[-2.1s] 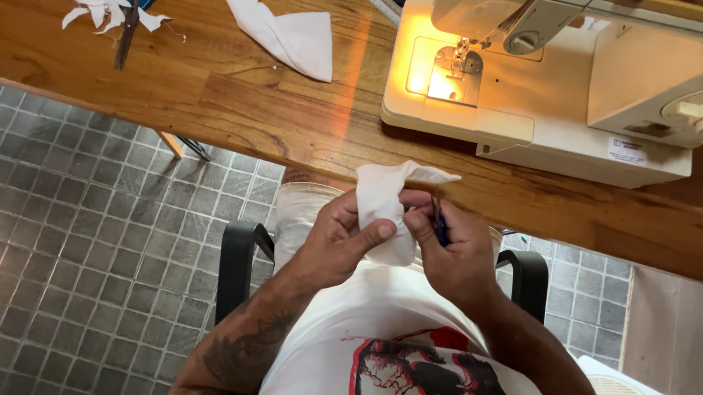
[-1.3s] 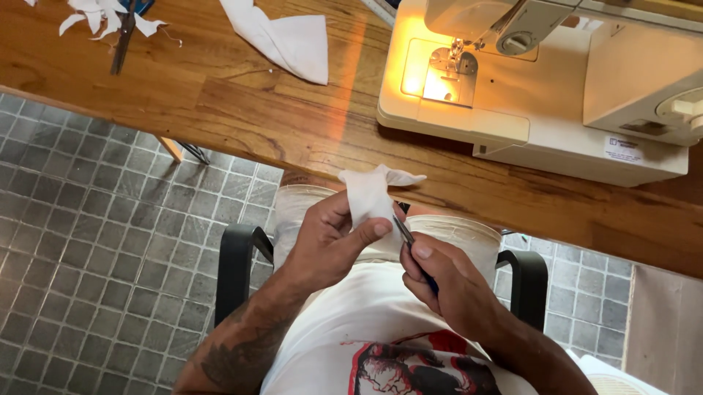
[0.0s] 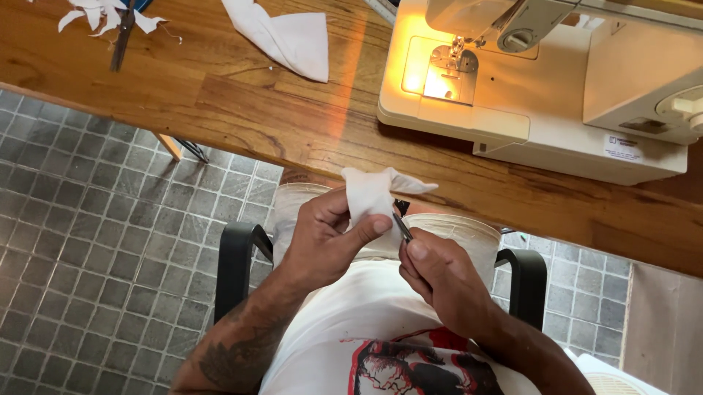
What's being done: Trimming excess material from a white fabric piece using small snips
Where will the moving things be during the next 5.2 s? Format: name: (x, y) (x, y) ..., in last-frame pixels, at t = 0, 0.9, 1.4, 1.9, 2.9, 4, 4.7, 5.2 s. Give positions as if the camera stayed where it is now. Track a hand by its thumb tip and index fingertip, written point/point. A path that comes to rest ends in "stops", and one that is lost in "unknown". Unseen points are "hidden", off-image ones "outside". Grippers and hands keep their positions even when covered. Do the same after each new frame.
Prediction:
small blue thread snips: (406, 234) (441, 209) (431, 211) (435, 204) (404, 226) (407, 219) stops
left hand: (388, 221)/(387, 210) (394, 234)/(391, 223) (412, 240)/(400, 214) (393, 214)/(385, 226) (384, 203)/(397, 198) (387, 212)/(383, 216) (390, 213)/(382, 222) (393, 215)/(386, 224)
right hand: (410, 242)/(422, 276) (422, 208)/(422, 227) (402, 222)/(406, 219) (407, 211)/(405, 216) (408, 234)/(413, 269) (411, 232)/(412, 258) (418, 230)/(410, 259) (416, 229)/(414, 255)

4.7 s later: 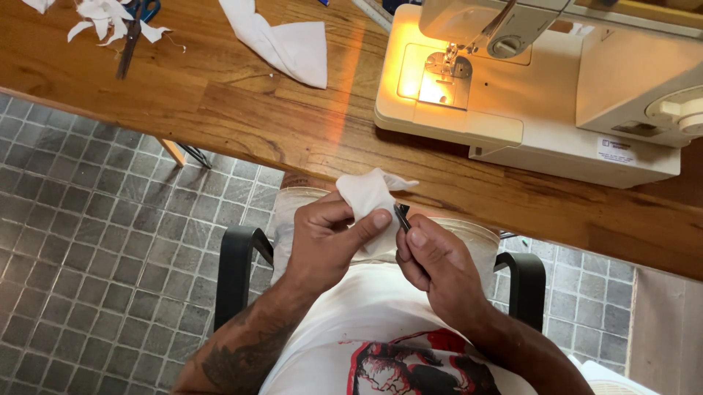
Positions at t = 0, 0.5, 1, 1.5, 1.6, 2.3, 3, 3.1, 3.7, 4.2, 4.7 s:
white curved fabric piece: (369, 197) (371, 197) (369, 197) (382, 200) (383, 203) (380, 209) (379, 214) (378, 215) (361, 197) (348, 169) (342, 155)
small blue thread snips: (404, 223) (405, 221) (402, 219) (449, 211) (450, 207) (424, 219) (419, 209) (421, 205) (416, 193) (435, 166) (410, 180)
left hand: (385, 216)/(378, 225) (388, 218)/(381, 227) (386, 218)/(388, 207) (394, 226)/(391, 242) (396, 227)/(393, 231) (371, 200)/(360, 173) (369, 196)/(377, 215) (368, 194)/(376, 209) (380, 194)/(372, 208) (355, 173)/(352, 184) (375, 189)/(357, 148)
right hand: (412, 232)/(405, 261) (410, 232)/(408, 258) (409, 232)/(408, 259) (409, 216)/(415, 206) (406, 213)/(411, 205) (399, 210)/(394, 213) (402, 209)/(399, 228) (403, 205)/(401, 226) (388, 183)/(384, 184) (390, 161)/(394, 164) (371, 183)/(375, 185)

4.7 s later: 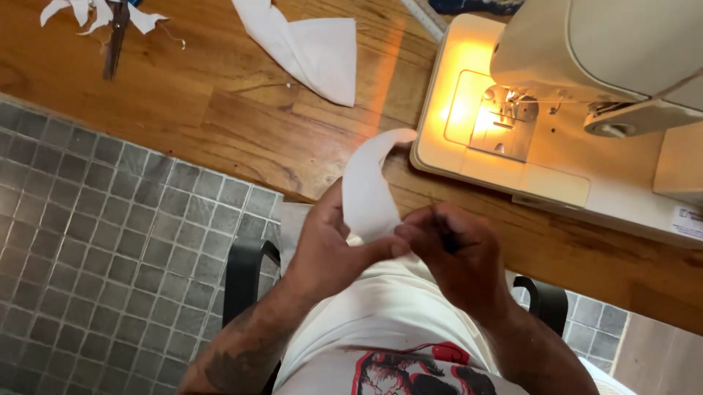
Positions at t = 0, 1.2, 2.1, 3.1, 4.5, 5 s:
white curved fabric piece: (369, 197) (386, 232) (381, 235) (378, 234) (376, 235) (394, 249)
small blue thread snips: (445, 232) (428, 271) (423, 266) (422, 278) (426, 275) (465, 281)
left hand: (406, 245)/(388, 192) (406, 257)/(393, 242) (417, 264)/(394, 234) (405, 266)/(385, 234) (406, 261)/(393, 231) (412, 298)/(413, 235)
right hand: (400, 230)/(404, 231) (439, 285)/(420, 299) (433, 276)/(419, 297) (435, 290)/(424, 307) (435, 287)/(425, 310) (421, 277)/(422, 268)

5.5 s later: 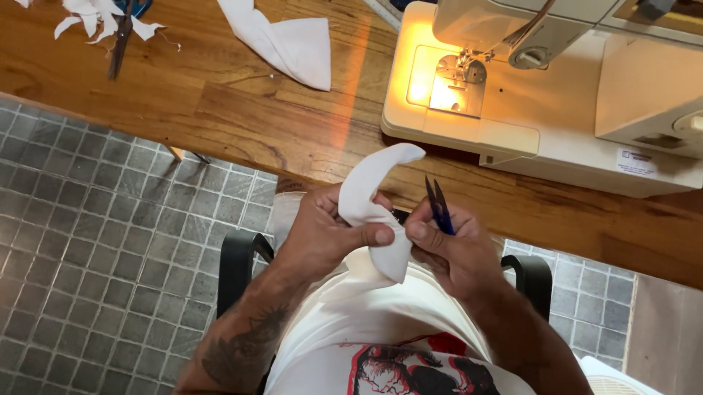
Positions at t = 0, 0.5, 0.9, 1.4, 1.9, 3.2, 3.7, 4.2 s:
white curved fabric piece: (367, 208) (357, 208) (354, 204) stops
small blue thread snips: (439, 210) (428, 254) (409, 249) (409, 246) (408, 244) (409, 243) (403, 237) (406, 242)
left hand: (392, 237)/(385, 206) (387, 230)/(385, 222) (383, 226)/(378, 213) (388, 228)/(376, 218) (394, 242)/(384, 211) (393, 243)/(385, 207) (391, 235)/(380, 198) (390, 236)/(380, 202)
right hand: (407, 225)/(407, 226) (438, 250)/(412, 265) (423, 252)/(430, 291) (424, 247)/(433, 289) (423, 248)/(432, 288) (424, 244)/(428, 280) (412, 236)/(415, 278) (421, 244)/(428, 288)

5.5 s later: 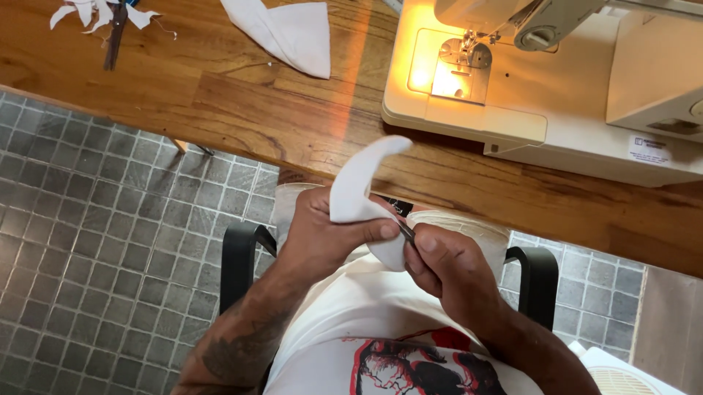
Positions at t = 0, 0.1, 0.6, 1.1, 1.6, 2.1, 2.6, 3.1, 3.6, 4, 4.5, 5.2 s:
right hand: (423, 234)/(423, 274) (424, 236)/(421, 275) (414, 245)/(425, 274) (420, 238)/(424, 272) (425, 238)/(421, 274) (418, 234)/(423, 269) (418, 236)/(417, 275) (418, 248)/(428, 285) (413, 242)/(422, 277) (417, 240)/(426, 281) (413, 240)/(424, 278) (413, 236)/(423, 277)

